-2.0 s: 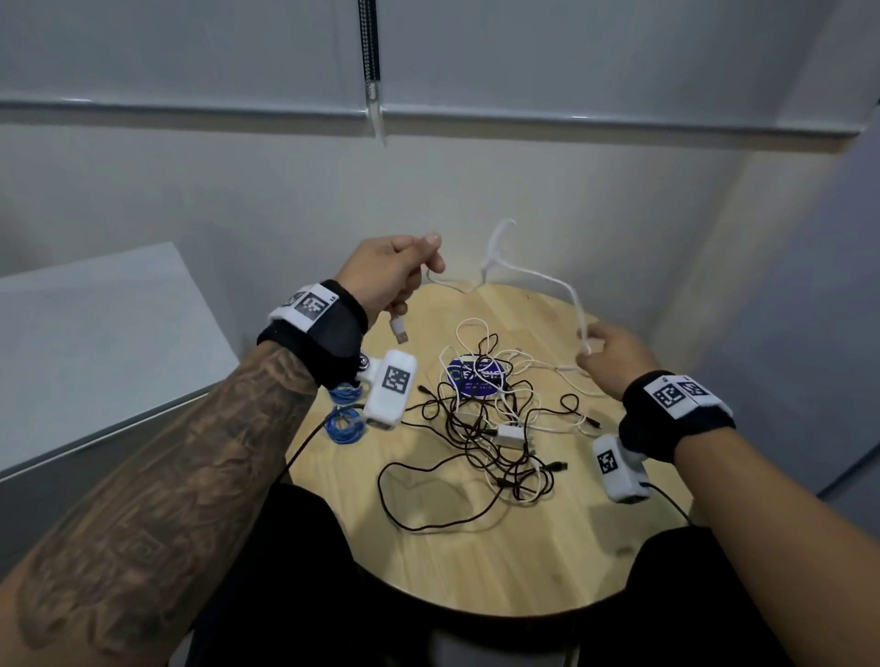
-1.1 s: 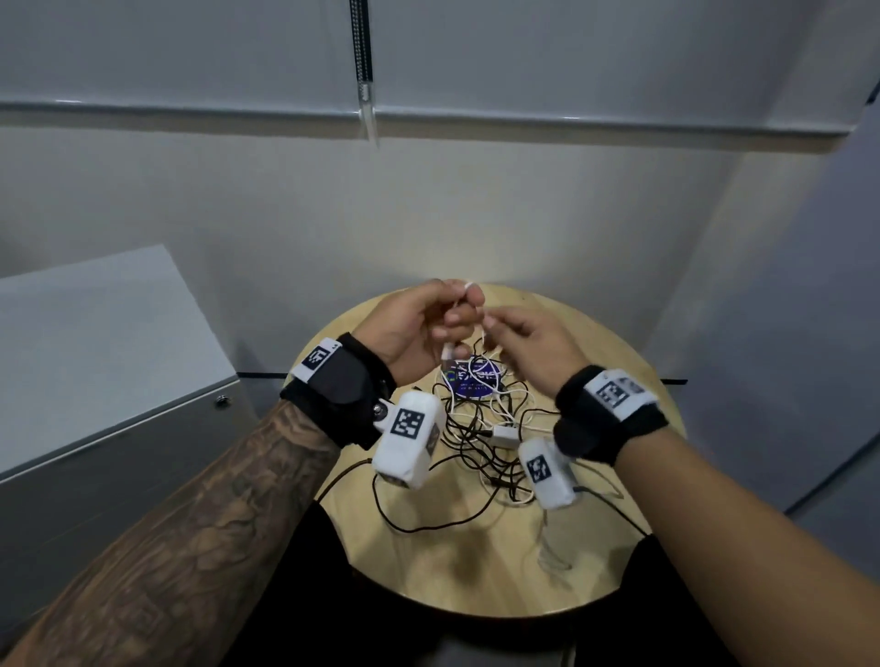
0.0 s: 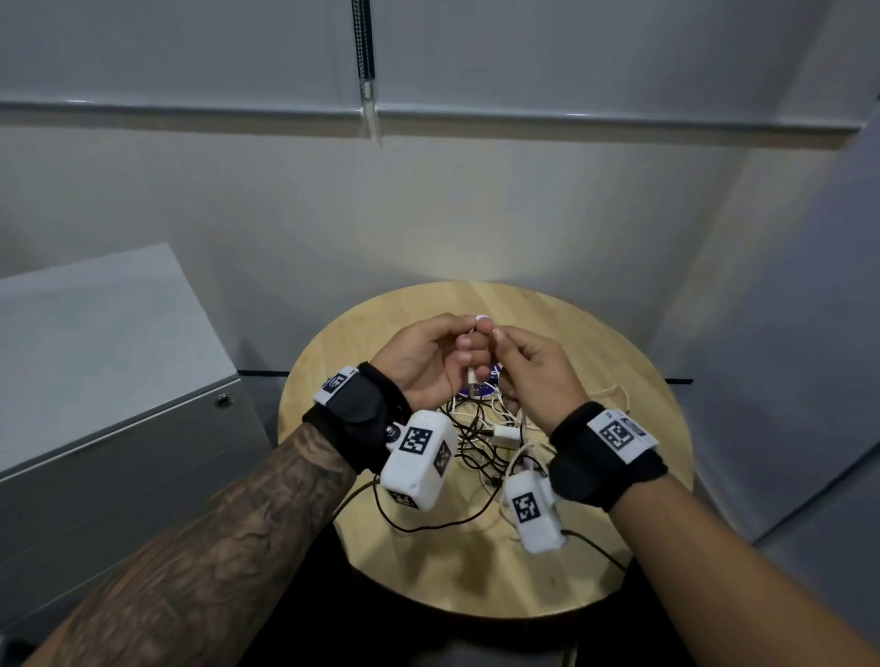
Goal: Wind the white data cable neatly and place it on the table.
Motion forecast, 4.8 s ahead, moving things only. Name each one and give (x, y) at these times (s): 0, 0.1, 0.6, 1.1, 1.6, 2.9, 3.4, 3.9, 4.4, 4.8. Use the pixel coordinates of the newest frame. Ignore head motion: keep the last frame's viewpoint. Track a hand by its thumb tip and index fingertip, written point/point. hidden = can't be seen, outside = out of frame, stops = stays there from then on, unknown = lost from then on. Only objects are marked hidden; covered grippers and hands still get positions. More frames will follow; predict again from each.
white data cable: (478, 337) (477, 338) (498, 337) (461, 368) (452, 311) (447, 311) (484, 326) (425, 307) (468, 358) (442, 309)
left hand: (477, 323)/(489, 328) (472, 321)/(489, 322) (477, 312)/(484, 315) (453, 336)/(468, 335) (430, 292)/(434, 292) (429, 271)/(445, 266) (472, 329)/(491, 355) (397, 267)/(418, 261) (452, 352)/(453, 379) (428, 283)/(434, 308)
right hand: (494, 332)/(472, 338) (489, 339)/(468, 357) (499, 321)/(498, 319) (613, 216)/(548, 240) (486, 359)/(468, 369) (469, 361)/(454, 365) (497, 301)/(498, 313) (479, 369)/(462, 376) (487, 348)/(481, 357) (500, 408)/(495, 400)

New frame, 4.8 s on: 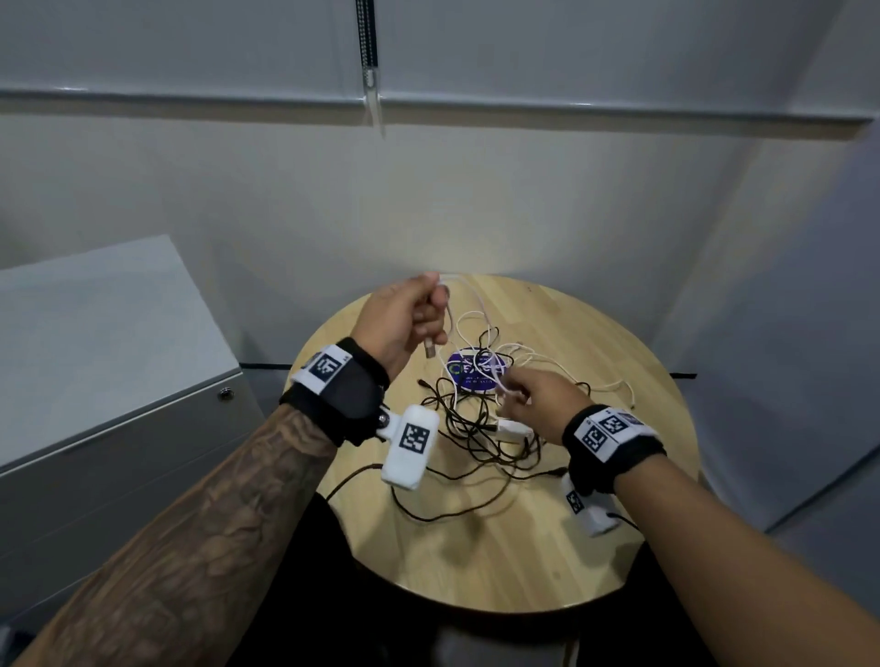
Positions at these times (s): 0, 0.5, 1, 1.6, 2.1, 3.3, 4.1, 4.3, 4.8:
white data cable: (447, 303) (511, 312) (443, 334) (433, 360) (465, 405) (475, 431) stops
left hand: (433, 276)/(439, 302) (450, 294)/(450, 327) (425, 298)/(416, 323) (422, 320)/(440, 325) (471, 384)/(458, 398) (472, 403)/(473, 410) (475, 402)/(468, 403) (479, 401)/(470, 405) (483, 414)/(483, 411)
right hand: (504, 403)/(500, 395) (592, 267)/(525, 289) (500, 375)/(492, 378) (453, 413)/(471, 428) (479, 397)/(464, 390) (497, 402)/(489, 398) (474, 413)/(477, 397) (488, 403)/(485, 401) (483, 407)/(485, 398)

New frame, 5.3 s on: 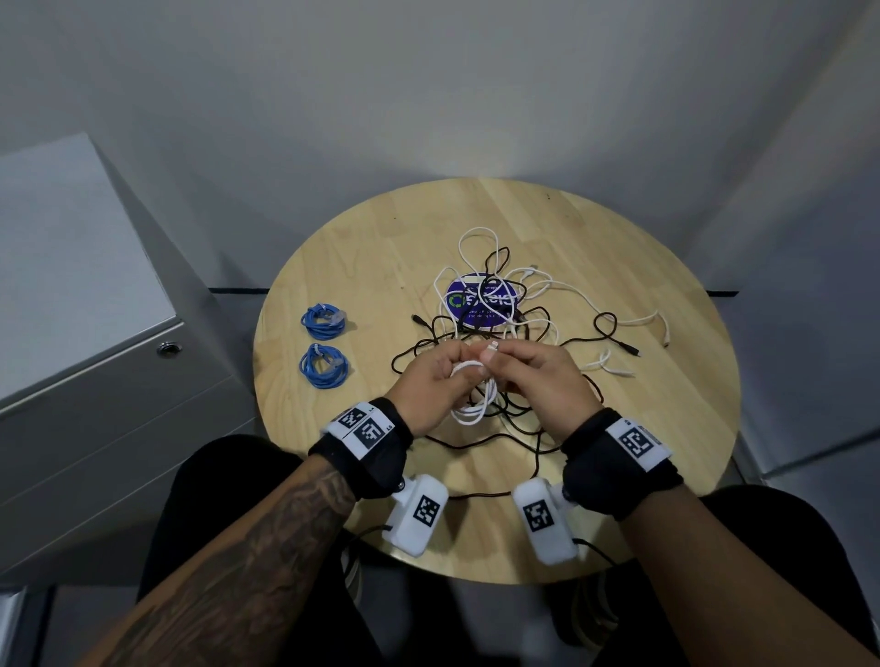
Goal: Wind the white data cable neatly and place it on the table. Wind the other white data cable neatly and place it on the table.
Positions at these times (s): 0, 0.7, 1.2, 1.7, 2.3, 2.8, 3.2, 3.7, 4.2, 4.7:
white data cable: (476, 392) (475, 370) (478, 379) (467, 378) (445, 338) (382, 286) hidden hidden hidden hidden
white data cable: (529, 281) (529, 281) (529, 281) (529, 281) (529, 281) (529, 281) (529, 281) (505, 208) (542, 68) (533, 95)
left hand: (481, 367)/(486, 364) (465, 348)/(472, 349) (473, 364)/(481, 340) (460, 345)/(459, 353) (436, 316)/(435, 314) (375, 271)/(369, 275) (422, 258)/(415, 265) (474, 196)/(491, 189) (486, 193)/(497, 192) (459, 176)/(483, 185)
right hand: (485, 357)/(473, 347) (507, 354)/(502, 350) (479, 375)/(483, 351) (480, 369)/(473, 357) (484, 335)/(478, 318) (534, 347)/(536, 348) (521, 355)/(525, 356) (552, 238)/(565, 203) outside/(604, 2) outside/(637, 4)

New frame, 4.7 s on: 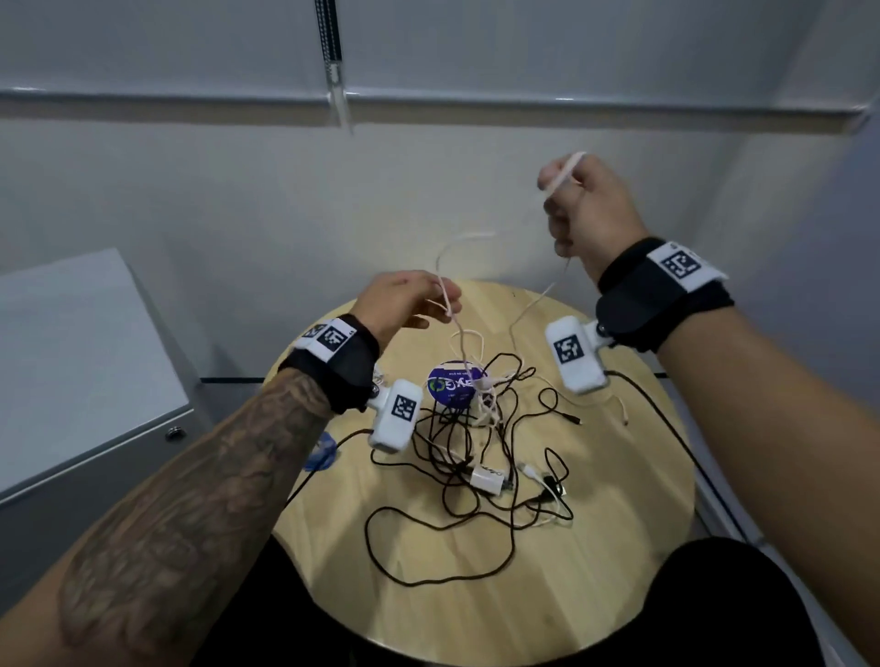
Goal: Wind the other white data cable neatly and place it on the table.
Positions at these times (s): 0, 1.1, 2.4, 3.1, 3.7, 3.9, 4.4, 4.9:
white data cable: (488, 234) (465, 305) (440, 348) (444, 339) (470, 350) (436, 337) (477, 361) (432, 341)
left hand: (435, 289)/(454, 296) (442, 266)/(459, 277) (434, 318)/(448, 308) (431, 306)/(449, 298) (463, 347)/(496, 358) (422, 304)/(441, 295) (474, 348)/(496, 377) (413, 317)/(427, 307)
right hand: (546, 172)/(548, 189) (567, 260)/(536, 227) (454, 370)/(465, 391) (454, 377)/(454, 402) (500, 327)/(490, 339) (453, 399)/(440, 414) (490, 338)/(494, 348) (469, 398)/(464, 395)

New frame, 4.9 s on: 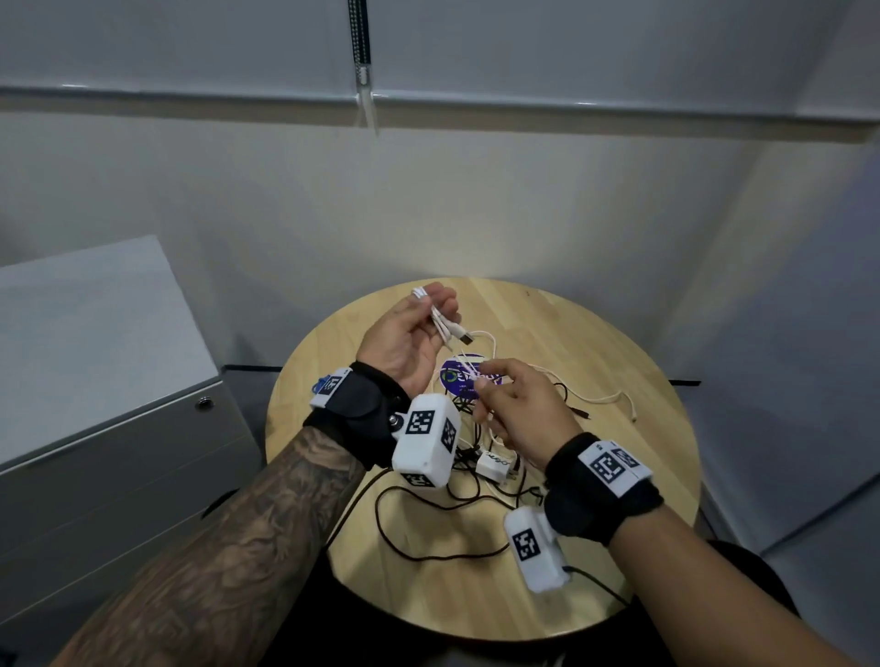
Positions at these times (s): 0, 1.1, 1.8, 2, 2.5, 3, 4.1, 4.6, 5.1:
white data cable: (445, 325) (440, 358) (467, 429) (463, 421) (476, 431) (474, 432) (481, 434) (484, 441) (481, 443)
left hand: (429, 300)/(443, 291) (417, 336)/(423, 342) (475, 425)/(479, 440) (469, 418)/(464, 428) (476, 416)/(473, 406) (467, 411)/(471, 413) (471, 418)/(468, 416) (482, 427)/(478, 417) (482, 424)/(475, 425)
right hand: (478, 378)/(474, 376) (465, 400)/(456, 411) (482, 405)/(485, 412) (478, 406)/(469, 408) (488, 425)/(494, 432) (486, 423)/(476, 413) (482, 418)/(486, 417) (484, 408)/(507, 426) (488, 414)/(481, 420)

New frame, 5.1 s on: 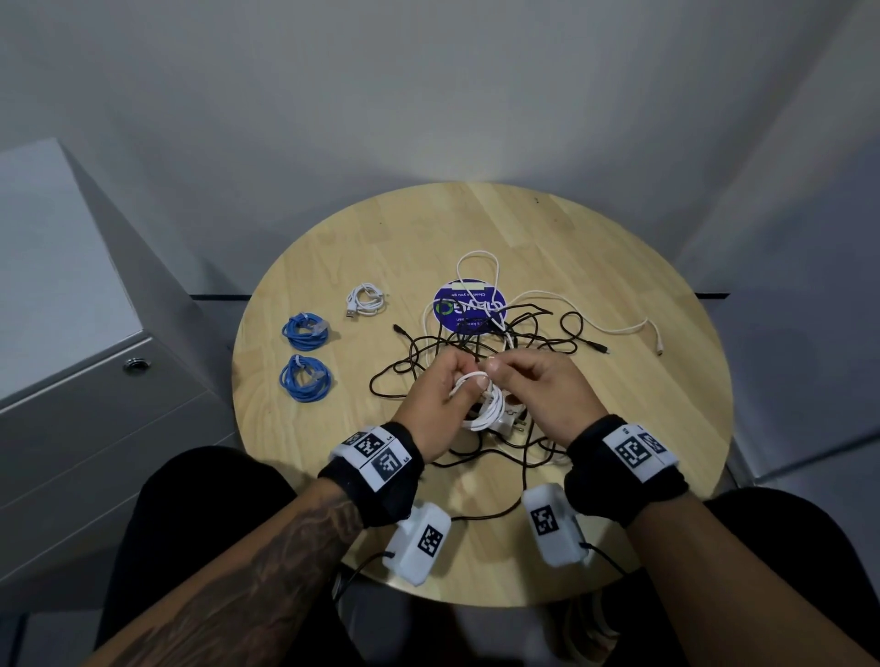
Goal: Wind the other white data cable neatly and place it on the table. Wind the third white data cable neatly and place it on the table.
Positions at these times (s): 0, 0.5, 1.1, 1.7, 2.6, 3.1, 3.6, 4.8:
white data cable: (483, 400) (504, 381) (478, 373) (373, 342) hidden hidden hidden hidden
white data cable: (550, 296) (550, 296) (550, 296) (550, 296) (522, 272) (474, 254) (445, 291) (475, 242)
left hand: (484, 377)/(475, 378) (485, 380)/(496, 376) (467, 370)/(463, 361) (369, 329)/(353, 336) (519, 250)/(511, 276) (475, 206)/(497, 198) (422, 234)/(442, 227) (447, 186)/(469, 173)
right hand: (492, 364)/(482, 373) (530, 329)/(513, 340) (490, 369)/(487, 374) (511, 373)/(515, 373) (531, 282)/(547, 263) (507, 265)/(484, 265) (471, 378)/(475, 393) (505, 290)/(478, 301)

